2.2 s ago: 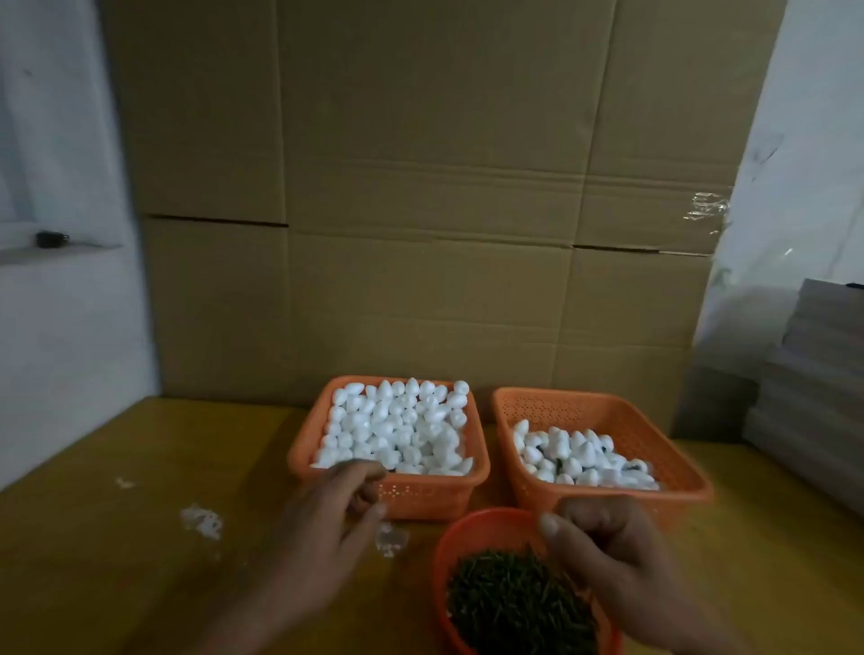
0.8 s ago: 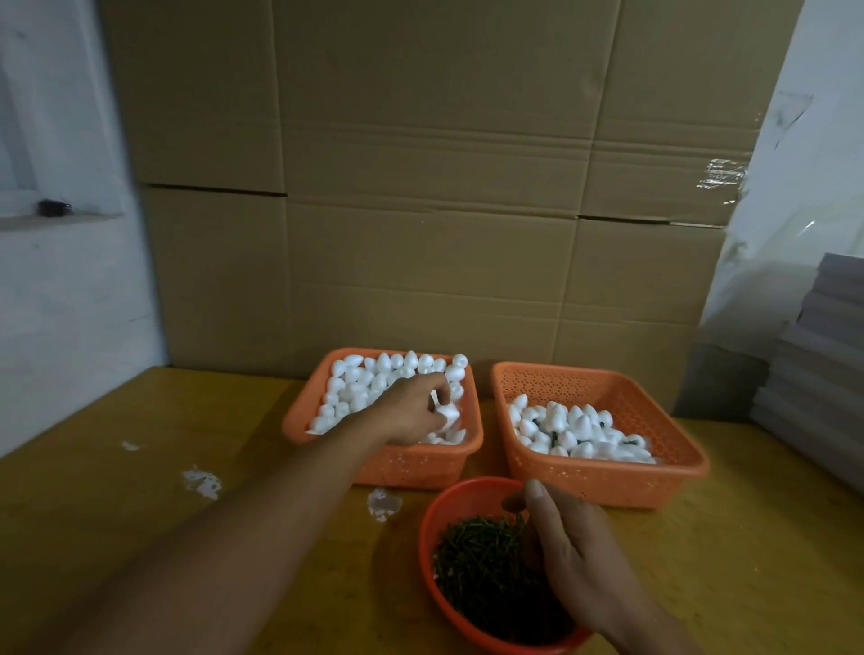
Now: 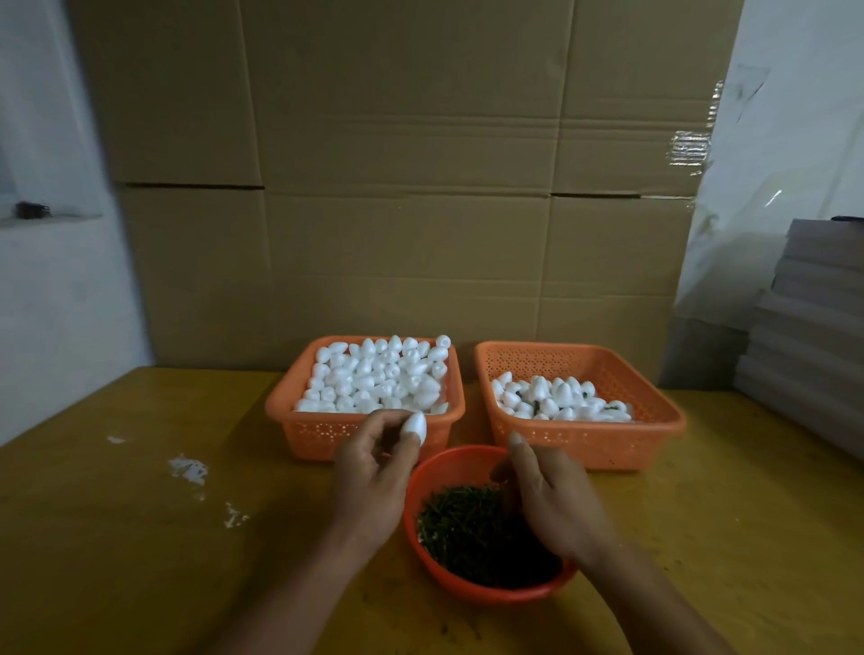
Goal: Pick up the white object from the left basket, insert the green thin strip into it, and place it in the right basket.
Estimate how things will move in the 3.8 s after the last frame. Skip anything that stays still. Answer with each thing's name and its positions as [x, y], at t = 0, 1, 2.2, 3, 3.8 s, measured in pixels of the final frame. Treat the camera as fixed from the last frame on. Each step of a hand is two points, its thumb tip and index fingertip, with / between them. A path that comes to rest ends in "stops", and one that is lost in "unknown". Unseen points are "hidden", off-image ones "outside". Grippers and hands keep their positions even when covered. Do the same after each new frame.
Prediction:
white foam bud: [414, 428] [447, 455] [427, 442] [420, 451] [427, 459]
left hand: [417, 427]/[427, 425] [460, 455]/[445, 409] [427, 432]/[439, 429] [412, 419]/[438, 435] [423, 425]/[442, 444]
right hand: [512, 429]/[493, 482] [458, 493]/[456, 501] [484, 441]/[481, 470] [456, 457]/[451, 450] [451, 461]/[442, 453]

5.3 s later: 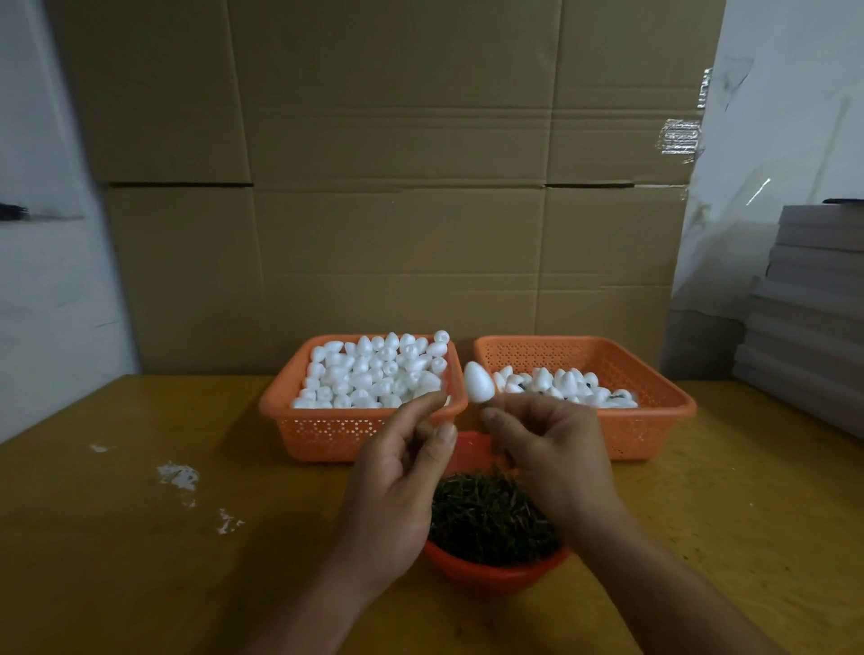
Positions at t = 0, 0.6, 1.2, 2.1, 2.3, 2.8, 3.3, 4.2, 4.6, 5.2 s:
white foam bud: [478, 382] [553, 372] stops
white foam bud: hidden hidden hidden hidden hidden [415, 351] [438, 397] [446, 423] [439, 425] [417, 424]
left hand: [455, 426]/[465, 391] [433, 426]/[445, 406] [394, 422]/[412, 416] [391, 407]/[408, 406] [405, 395]/[403, 396] [421, 351]/[433, 331] [432, 415]/[442, 387] [450, 443]/[459, 422] [430, 427]/[452, 429] [407, 393]/[424, 428]
right hand: [485, 412]/[477, 412] [578, 378]/[577, 392] [584, 384]/[576, 404] [520, 447]/[495, 426] [516, 448]/[493, 426] [516, 450]/[494, 431] [512, 451]/[490, 426] [468, 516]/[472, 515] [481, 492]/[488, 511] [468, 442]/[477, 434]

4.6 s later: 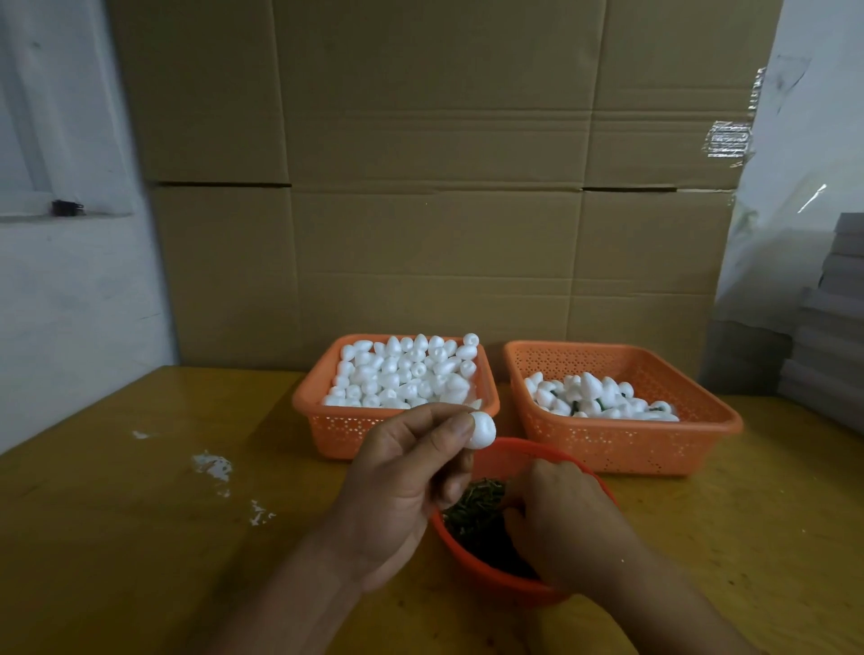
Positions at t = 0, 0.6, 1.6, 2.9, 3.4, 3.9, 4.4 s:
white foam bud: [479, 429] [456, 428] [459, 435] [476, 417] [482, 416] [558, 359] [608, 376]
thin green stem: hidden hidden [481, 433] hidden hidden [565, 380] hidden
left hand: [471, 431]/[491, 434] [446, 396]/[464, 431] [446, 400]/[466, 441] [492, 438]/[494, 426] [498, 431]/[508, 424] [489, 446]/[492, 414] [488, 459]/[494, 435]
right hand: [514, 500]/[521, 520] [509, 448]/[517, 440] [509, 450]/[502, 435] [491, 459]/[477, 456] [488, 453]/[473, 458] [563, 381]/[557, 385] [611, 371]/[634, 402]

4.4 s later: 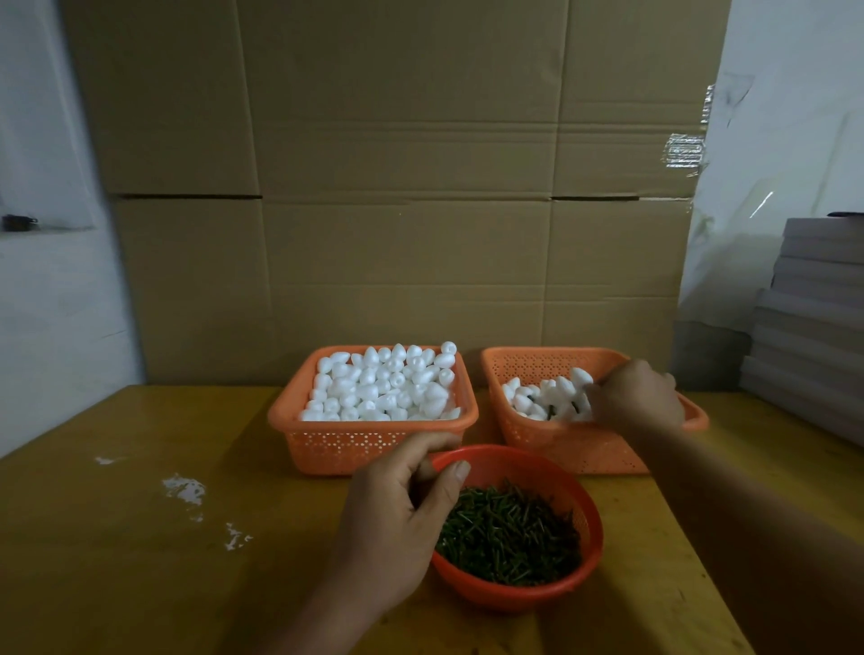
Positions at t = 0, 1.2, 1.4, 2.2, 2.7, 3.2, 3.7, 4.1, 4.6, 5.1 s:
white foam bud: [582, 380] [584, 401] stops
white foam bud: hidden hidden hidden hidden [448, 380] [460, 447] [479, 460] [466, 450] [450, 447] [443, 452]
left hand: [467, 470]/[472, 444] [406, 393]/[405, 389] [424, 383]/[428, 378] [443, 399]/[439, 394] [446, 385]/[461, 374] [462, 456]/[469, 407] [486, 483]/[496, 438] [478, 461]/[480, 436] [450, 441]/[467, 444] [438, 421]/[449, 454]
right hand: [584, 374]/[607, 404] [516, 443]/[505, 424] [517, 447]/[507, 424] [506, 451]/[500, 430] [494, 473]/[482, 443] [491, 504]/[483, 503] [487, 538]/[504, 536] [488, 490]/[519, 513] [485, 448]/[499, 453] [490, 460]/[483, 458]

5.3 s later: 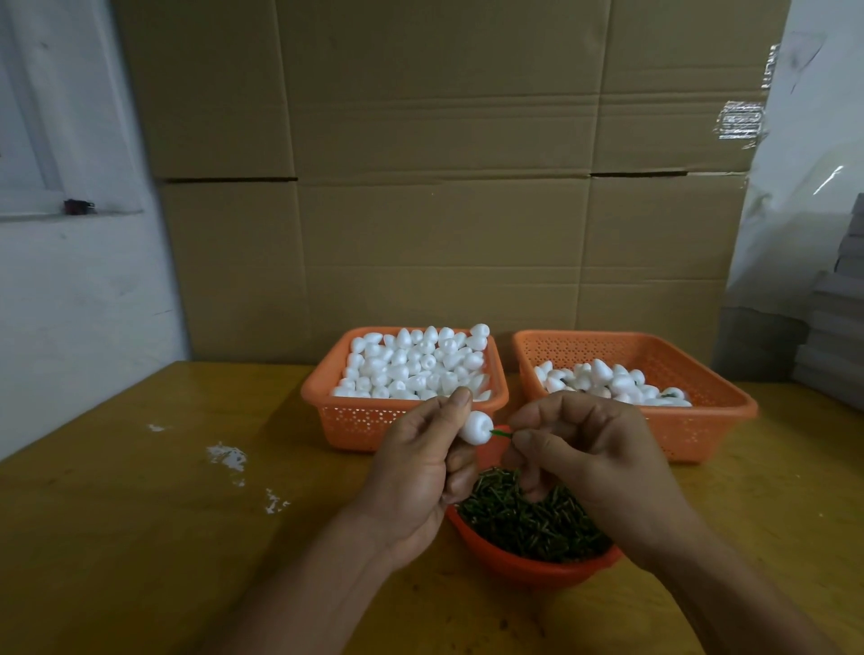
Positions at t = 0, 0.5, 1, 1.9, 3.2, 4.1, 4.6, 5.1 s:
white foam bud: [475, 428] [479, 433] [484, 414] [484, 412] [625, 369] [642, 377] stops
thin green stem: [501, 434] [491, 437] hidden hidden hidden hidden [643, 392] [643, 392]
left hand: [472, 395]/[480, 432] [476, 398]/[488, 429] [492, 412]/[501, 415] [490, 401]/[498, 415] [402, 377]/[442, 414] [380, 371]/[414, 387] [437, 372]/[452, 375] [452, 403]/[459, 397]
right hand: [518, 436]/[512, 431] [495, 444]/[500, 429] [497, 436]/[500, 441] [484, 432]/[476, 446] [631, 381]/[658, 384] [581, 404]/[571, 377] [544, 438]/[541, 392] [541, 443]/[538, 395]

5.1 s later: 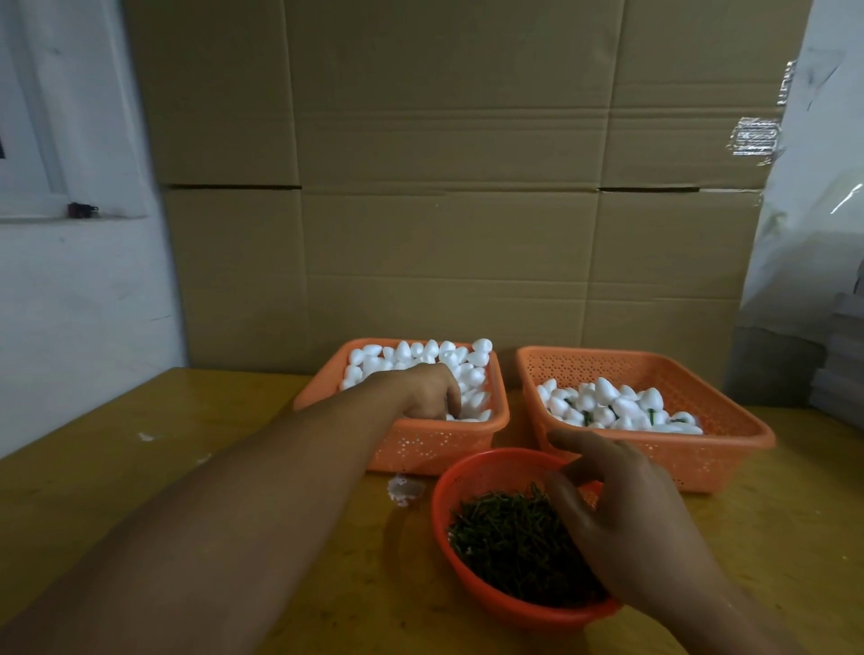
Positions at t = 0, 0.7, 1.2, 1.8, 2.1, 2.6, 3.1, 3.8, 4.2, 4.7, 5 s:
white foam bud: hidden [453, 375] [472, 432] [480, 444] [492, 444] [484, 445] [473, 441] [480, 456] [484, 461] [490, 442] [489, 438]
left hand: [451, 421]/[459, 415] [462, 381]/[464, 371] [479, 460]/[481, 421] [475, 431]/[490, 423] [510, 468]/[510, 434] [478, 430]/[500, 418] [467, 414]/[485, 448] [480, 424]/[487, 461] [490, 432]/[489, 459] [489, 443]/[504, 442] [498, 444]/[506, 444]
right hand: [542, 472]/[540, 420] [537, 474]/[533, 423] [544, 487]/[518, 460] [507, 552]/[525, 546] [509, 525]/[528, 537] [524, 484]/[519, 478] [513, 471]/[508, 458] [510, 468]/[503, 457] [503, 476]/[498, 470] [509, 466]/[506, 466] [504, 468]/[501, 468]

